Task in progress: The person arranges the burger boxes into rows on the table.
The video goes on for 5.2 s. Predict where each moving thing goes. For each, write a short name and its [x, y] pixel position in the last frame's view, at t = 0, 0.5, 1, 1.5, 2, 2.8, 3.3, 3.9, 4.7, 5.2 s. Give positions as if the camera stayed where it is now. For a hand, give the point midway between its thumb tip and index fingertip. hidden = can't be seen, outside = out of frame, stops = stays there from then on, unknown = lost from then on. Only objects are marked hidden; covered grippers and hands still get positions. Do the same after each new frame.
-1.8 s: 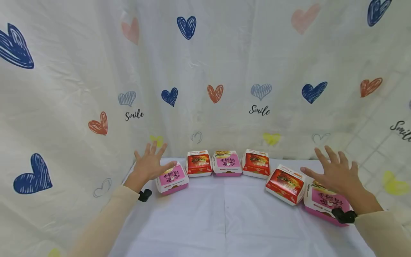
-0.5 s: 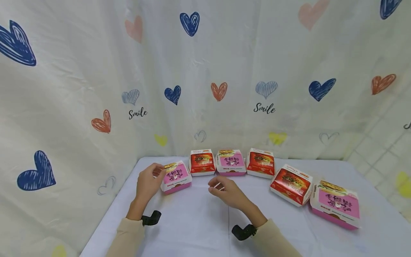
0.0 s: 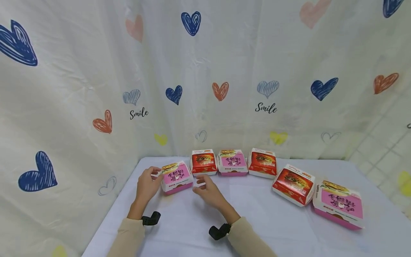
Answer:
pink burger box: [176, 178] [176, 178] [176, 179] [175, 184] [177, 187] [182, 190] [183, 191] stops
left hand: [167, 173] [168, 172] [169, 175] [169, 178] [171, 180] [176, 183] [179, 183] stops

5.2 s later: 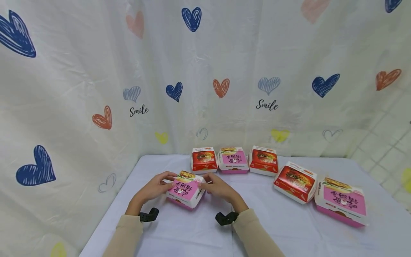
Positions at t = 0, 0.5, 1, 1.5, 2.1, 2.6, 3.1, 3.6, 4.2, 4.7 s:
left hand: [181, 181] [182, 180] [185, 178] [180, 176] [178, 182] [182, 182] [186, 185] stops

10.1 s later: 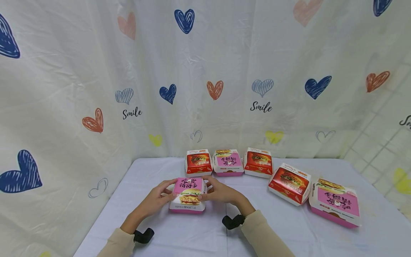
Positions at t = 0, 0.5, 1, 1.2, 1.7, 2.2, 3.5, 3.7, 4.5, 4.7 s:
left hand: [183, 188] [182, 187] [180, 182] [178, 180] [180, 168] [189, 163] [193, 161] [192, 161] stops
right hand: [205, 188] [206, 186] [213, 178] [216, 175] [215, 171] [211, 167] stops

